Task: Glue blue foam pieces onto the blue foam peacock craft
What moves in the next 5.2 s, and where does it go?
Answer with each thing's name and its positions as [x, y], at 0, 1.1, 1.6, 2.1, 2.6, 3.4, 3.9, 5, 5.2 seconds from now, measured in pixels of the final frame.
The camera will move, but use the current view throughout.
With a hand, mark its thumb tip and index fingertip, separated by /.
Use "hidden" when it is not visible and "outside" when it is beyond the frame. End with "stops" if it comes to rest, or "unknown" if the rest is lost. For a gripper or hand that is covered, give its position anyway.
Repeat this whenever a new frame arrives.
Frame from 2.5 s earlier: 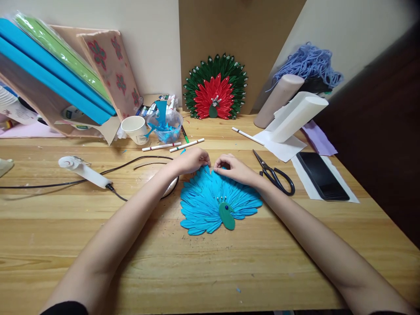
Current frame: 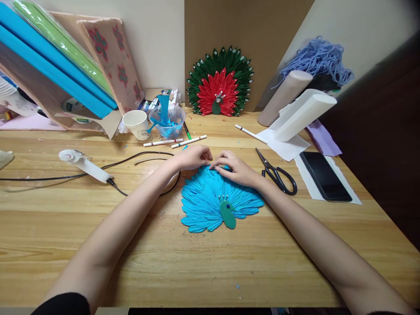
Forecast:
white hot glue gun: [83, 164] [83, 164] [83, 164] [83, 164] [83, 164] [83, 164] [83, 164] [78, 186] [77, 186]
blue foam feather piece: hidden hidden hidden hidden [186, 149] [191, 143] [132, 189] [68, 197] [68, 197]
left hand: [208, 164]/[211, 161] [208, 168]/[211, 162] [208, 162]/[211, 160] [202, 152]/[204, 153] [184, 152]/[182, 148] [194, 150]/[188, 151] [133, 194]/[133, 198] [62, 198]/[71, 200] [62, 199]/[71, 200]
right hand: [216, 169]/[209, 170] [217, 170]/[211, 170] [218, 170]/[213, 171] [222, 160]/[219, 160] [222, 160]/[223, 163] [222, 160]/[223, 164] [155, 162]/[154, 160] [92, 195]/[107, 197] [92, 195]/[106, 196]

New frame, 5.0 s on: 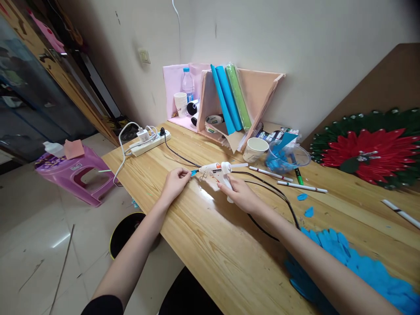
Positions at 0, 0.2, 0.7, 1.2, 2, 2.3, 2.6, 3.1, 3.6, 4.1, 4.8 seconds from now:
blue foam peacock craft: [348, 273] [348, 273] [348, 273] [348, 273] [348, 273] [348, 273] [348, 273] [375, 305] [380, 285] [339, 292] [327, 288]
white hot glue gun: [218, 173] [218, 173] [218, 172] [210, 154] [214, 157] stops
blue foam feather piece: [194, 173] [194, 173] [194, 174] [190, 169] [384, 251] [409, 257] outside outside outside [400, 275] [383, 281]
left hand: [193, 173]/[192, 176] [193, 173]/[192, 176] [193, 172]/[192, 176] [193, 171]/[189, 172] [378, 253]/[363, 254] [413, 262]/[378, 260] [328, 237]/[305, 216] [347, 264]/[315, 232] [367, 245]/[341, 238] [359, 250]/[351, 243] [357, 267]/[352, 265]
right hand: [218, 184]/[221, 190] [218, 183]/[221, 189] [219, 184]/[218, 188] [207, 163]/[208, 163] [419, 263]/[394, 246] outside outside outside outside [417, 282]/[396, 272] [394, 282]/[391, 279]

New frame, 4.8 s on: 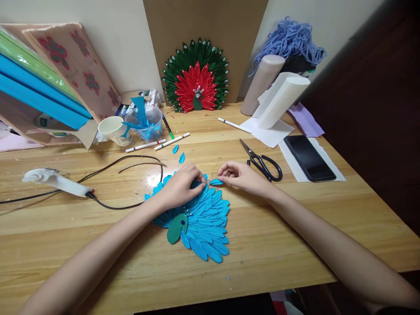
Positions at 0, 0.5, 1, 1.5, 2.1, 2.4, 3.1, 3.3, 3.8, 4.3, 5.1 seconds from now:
blue foam peacock craft: [193, 216] [194, 216] [194, 216] [194, 216] [194, 216] [194, 216] [194, 216] [194, 216] [188, 212] [192, 194] [191, 196]
blue foam feather piece: [216, 182] [209, 182] [208, 182] [209, 182] [207, 182] [207, 181] [209, 181] [210, 181] [209, 181] hidden hidden
blue foam feather piece: [182, 158] [182, 158] [182, 158] [182, 158] [182, 158] [182, 158] [182, 158] [182, 158] [182, 158] [182, 158] [160, 168]
left hand: [204, 185]/[204, 185] [203, 185]/[204, 185] [204, 185]/[204, 184] [202, 184]/[208, 182] [202, 181]/[205, 180] [201, 181]/[205, 181] [202, 182]/[208, 182] [201, 182]/[207, 180] [210, 262]/[229, 230] [212, 195]/[212, 184] [160, 174]/[159, 177]
right hand: [218, 179]/[219, 177] [210, 180]/[211, 176] [209, 179]/[210, 177] [214, 181]/[213, 181] [212, 180]/[211, 182] [212, 180]/[210, 182] [214, 181]/[214, 180] [214, 178]/[215, 178] [215, 167]/[215, 177] [222, 156]/[220, 161] [207, 155]/[206, 160]

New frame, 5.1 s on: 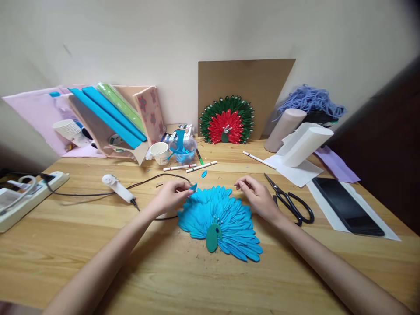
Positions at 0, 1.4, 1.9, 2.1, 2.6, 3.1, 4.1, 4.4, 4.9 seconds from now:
blue foam peacock craft: [219, 220] [219, 220] [219, 220] [219, 220] [219, 220] [219, 220] [219, 220] [217, 222] [212, 214]
blue foam feather piece: [194, 187] [102, 203] [104, 203] [104, 203] [101, 204] [111, 207] [241, 186] [243, 191] [255, 186]
left hand: [194, 192]/[192, 195] [99, 204]/[105, 206] [101, 203]/[106, 205] [101, 203]/[106, 204] [98, 203]/[102, 205] [104, 212]/[109, 210] [184, 209]/[183, 219] [176, 226]/[176, 216] [191, 200]/[187, 206]
right hand: [237, 182]/[234, 187] [120, 204]/[127, 207] [120, 203]/[128, 208] [121, 204]/[128, 208] [123, 194]/[127, 197] [123, 195]/[129, 188] [243, 188]/[240, 188] [246, 192]/[247, 193] [257, 187]/[256, 188]

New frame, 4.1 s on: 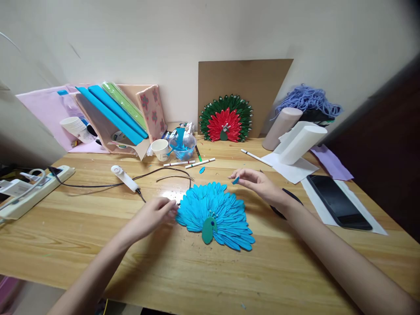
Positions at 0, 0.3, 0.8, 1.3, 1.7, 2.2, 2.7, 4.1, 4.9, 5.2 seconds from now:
blue foam peacock craft: [214, 214] [214, 214] [208, 207] [200, 223] [198, 221] [195, 216] stops
blue foam feather piece: [236, 180] [238, 185] [250, 181] [238, 205] [238, 209] [229, 217] [223, 213] stops
left hand: [182, 200]/[181, 210] [174, 215]/[174, 207] [189, 193]/[185, 198] [204, 199]/[201, 189] [222, 219]/[217, 222] [216, 212]/[214, 216] [215, 213]/[215, 216] [216, 214]/[215, 217] stops
right hand: [237, 182]/[235, 182] [241, 186]/[242, 187] [251, 182]/[251, 183] [239, 203]/[241, 202] [239, 208]/[242, 206] [229, 216]/[235, 212] [224, 211]/[229, 206] [223, 209]/[228, 206] [225, 211]/[227, 207] [227, 212]/[226, 212]

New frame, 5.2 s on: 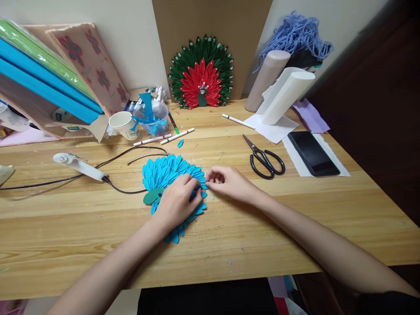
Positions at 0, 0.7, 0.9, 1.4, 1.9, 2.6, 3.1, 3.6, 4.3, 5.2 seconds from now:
blue foam peacock craft: [173, 195] [173, 195] [173, 195] [179, 194] [199, 182] [193, 189] stops
white hot glue gun: [79, 165] [79, 165] [79, 165] [79, 165] [79, 165] [79, 165] [79, 165] [76, 169] [66, 184] [77, 168]
blue foam feather piece: [180, 144] [180, 144] [180, 144] [180, 144] [180, 144] [174, 140] [136, 169] [53, 197] [53, 200] [43, 199]
left hand: [199, 191]/[200, 189] [200, 189]/[200, 189] [197, 191]/[198, 187] [148, 211]/[153, 201] [205, 220]/[204, 200] [171, 160]/[172, 158] [134, 169]/[139, 168] [45, 199]/[57, 198] [46, 201]/[57, 202] [37, 202]/[51, 197]
right hand: [208, 184]/[208, 185] [206, 186]/[207, 187] [207, 185]/[208, 186] [212, 167]/[209, 167] [201, 139]/[196, 140] [177, 141]/[177, 141] [135, 169]/[138, 168] [84, 182]/[87, 178] [86, 190]/[96, 190] [91, 176]/[93, 176]

